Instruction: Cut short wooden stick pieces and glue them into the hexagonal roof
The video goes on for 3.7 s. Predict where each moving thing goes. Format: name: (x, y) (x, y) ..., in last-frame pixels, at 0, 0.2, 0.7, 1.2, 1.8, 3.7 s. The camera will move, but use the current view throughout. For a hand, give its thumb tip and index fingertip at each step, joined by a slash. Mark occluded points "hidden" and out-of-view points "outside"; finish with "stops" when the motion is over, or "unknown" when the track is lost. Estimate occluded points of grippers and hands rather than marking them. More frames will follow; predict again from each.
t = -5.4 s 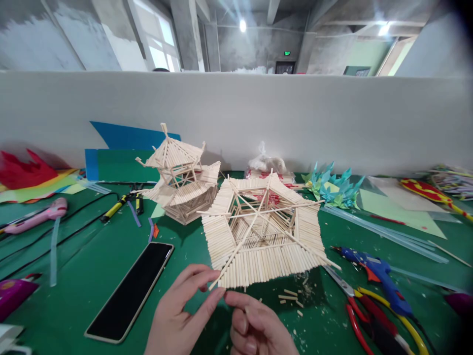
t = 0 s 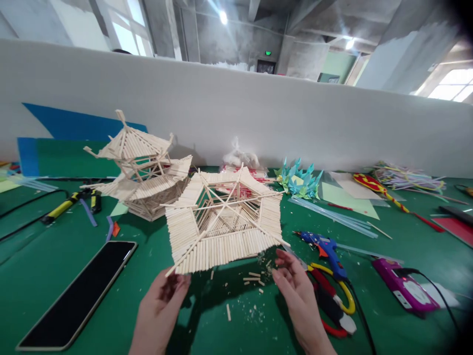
left hand: (193, 274)/(186, 272) (215, 268)/(209, 264) (227, 313)/(222, 340) unknown
right hand: (274, 267)/(279, 253) (254, 262)/(258, 255) (328, 270)/(334, 291) (278, 298)/(274, 324) (271, 251)/(278, 235) (365, 274)/(386, 246)

